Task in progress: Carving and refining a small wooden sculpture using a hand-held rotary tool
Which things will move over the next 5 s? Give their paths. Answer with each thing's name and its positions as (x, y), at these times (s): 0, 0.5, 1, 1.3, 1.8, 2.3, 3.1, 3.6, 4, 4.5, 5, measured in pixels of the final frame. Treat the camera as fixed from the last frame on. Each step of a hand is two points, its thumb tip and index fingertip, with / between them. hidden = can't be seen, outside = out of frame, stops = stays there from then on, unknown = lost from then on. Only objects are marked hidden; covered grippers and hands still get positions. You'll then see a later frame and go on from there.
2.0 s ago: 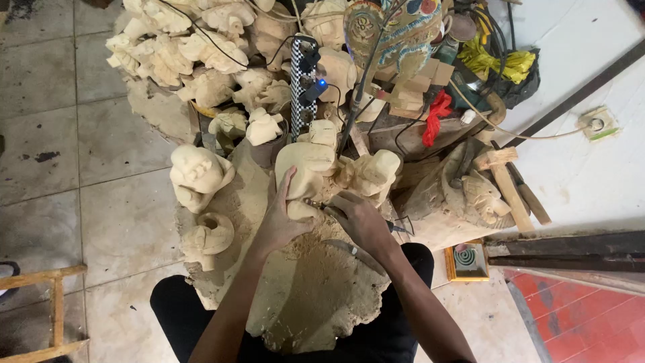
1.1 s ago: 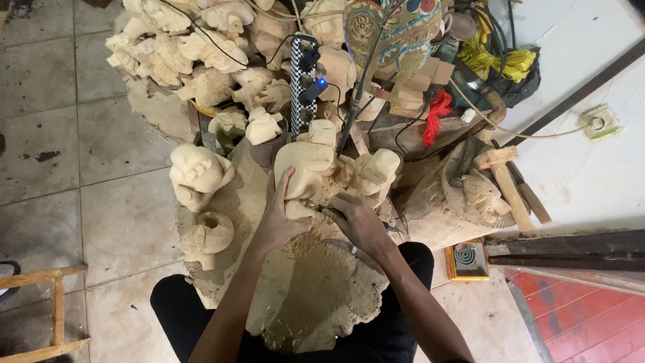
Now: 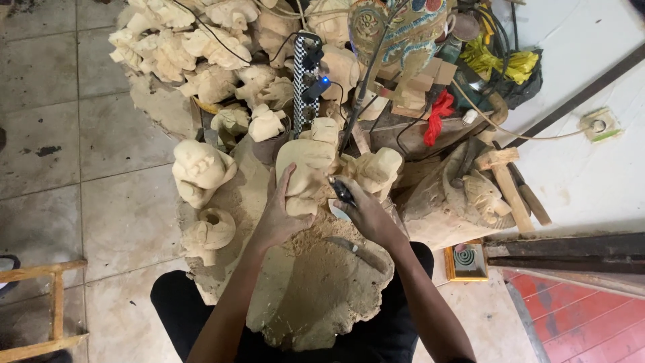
black hand-held rotary tool: (342, 192) (338, 187) (331, 211) (330, 213) (329, 213) (329, 214) (327, 216) (321, 217) (319, 215) stops
right hand: (334, 206)/(335, 184) (348, 215)/(345, 164) (330, 219)/(325, 209) (331, 218)/(321, 208) (326, 218)/(333, 225) (327, 216)/(334, 226) (326, 219)/(331, 227) (319, 221)/(320, 223) (318, 218)/(316, 220) stops

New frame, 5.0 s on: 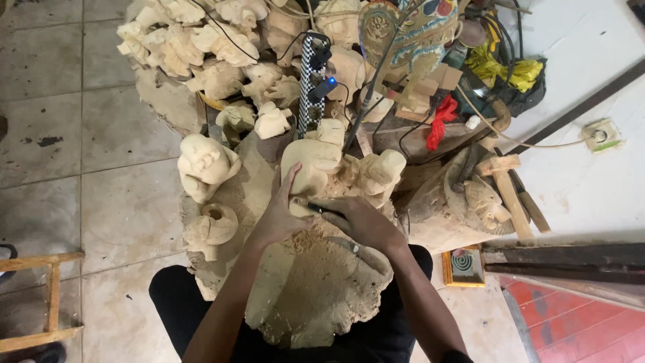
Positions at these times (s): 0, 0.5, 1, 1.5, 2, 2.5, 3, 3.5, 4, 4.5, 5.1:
pale wooden figurine being carved: (308, 170) (307, 170) (305, 170) (295, 173) (284, 185) (284, 182) (274, 184) (287, 174) (287, 172) (287, 177) (291, 177)
black hand-held rotary tool: (324, 210) (339, 210) (337, 213) (334, 212) (326, 217) (333, 214) (331, 214) (329, 209) (329, 212) (334, 219) (336, 213)
left hand: (317, 221)/(300, 159) (315, 219)/(298, 157) (313, 219)/(294, 159) (307, 217)/(277, 162) (296, 189)/(255, 164) (299, 196)/(260, 159) (291, 208)/(247, 166) (306, 189)/(262, 153) (309, 180)/(265, 157) (310, 194)/(253, 159) (309, 192)/(297, 159)
right hand: (319, 217)/(321, 219) (335, 211)/(330, 208) (332, 218)/(327, 214) (331, 217)/(322, 201) (329, 224)/(320, 214) (330, 216)/(325, 212) (328, 220)/(321, 209) (327, 215)/(322, 203) (324, 221)/(321, 206) (325, 227)/(324, 217) (328, 219)/(327, 211)

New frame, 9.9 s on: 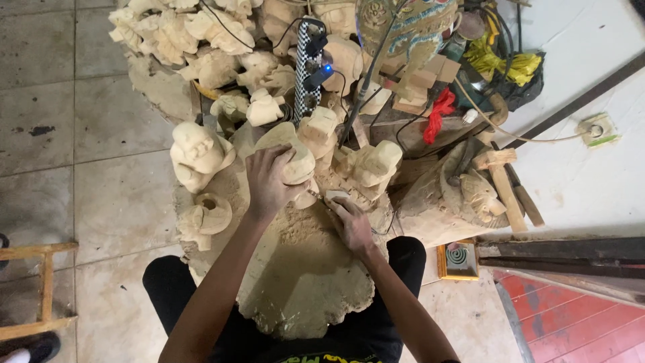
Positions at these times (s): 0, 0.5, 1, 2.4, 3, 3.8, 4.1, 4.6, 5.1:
black hand-held rotary tool: (332, 207) (331, 205) (331, 204) (332, 200) (326, 187) (327, 196) (328, 200) (326, 203) (334, 195)
left hand: (308, 182)/(294, 151) (308, 182)/(293, 152) (309, 179)/(293, 151) (307, 182)/(294, 153) (309, 180)/(292, 154) (309, 180)/(292, 152) (306, 181)/(292, 152) (306, 182)/(293, 151) (304, 182)/(283, 163)
right hand: (329, 212)/(325, 202) (327, 210)/(325, 201) (328, 210)/(324, 200) (328, 204)/(328, 198) (325, 188)/(328, 189) (328, 201)/(327, 196) (325, 210)/(326, 201) (323, 213)/(321, 201) (329, 197)/(329, 185)

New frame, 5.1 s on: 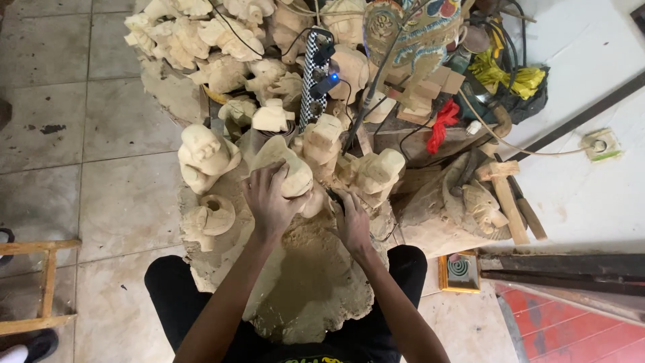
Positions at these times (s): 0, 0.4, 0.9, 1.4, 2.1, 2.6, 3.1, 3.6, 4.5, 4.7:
left hand: (307, 186)/(288, 166) (299, 181)/(267, 158) (300, 175)/(289, 141) (315, 162)/(299, 137) stops
right hand: (332, 202)/(332, 190) (332, 202)/(335, 190) (330, 202)/(329, 191) (324, 204)/(323, 200) (327, 206)/(327, 201) (327, 210)/(325, 204) (327, 212)/(325, 203) (327, 215)/(325, 204) (326, 208)/(328, 204) (329, 208)/(330, 205)

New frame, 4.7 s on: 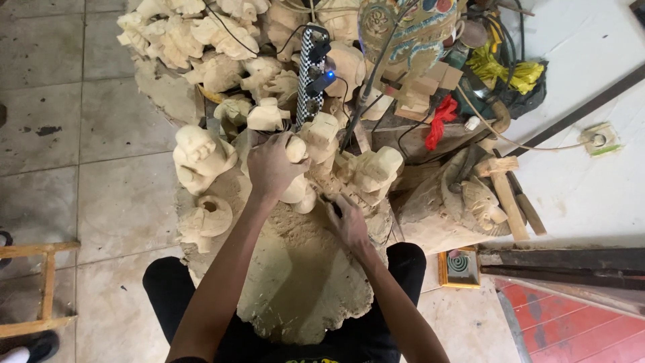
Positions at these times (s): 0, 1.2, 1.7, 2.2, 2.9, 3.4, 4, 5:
black hand-held rotary tool: (334, 208) (333, 211) (334, 209) (332, 215) (330, 199) (320, 195) (315, 204) (317, 202)
right hand: (325, 208)/(327, 205) (322, 207)/(324, 202) (321, 207)/(323, 205) (321, 212)/(326, 215) (324, 201)/(323, 201) (320, 204)/(318, 199) (313, 213)/(312, 205) (312, 213)/(313, 203)

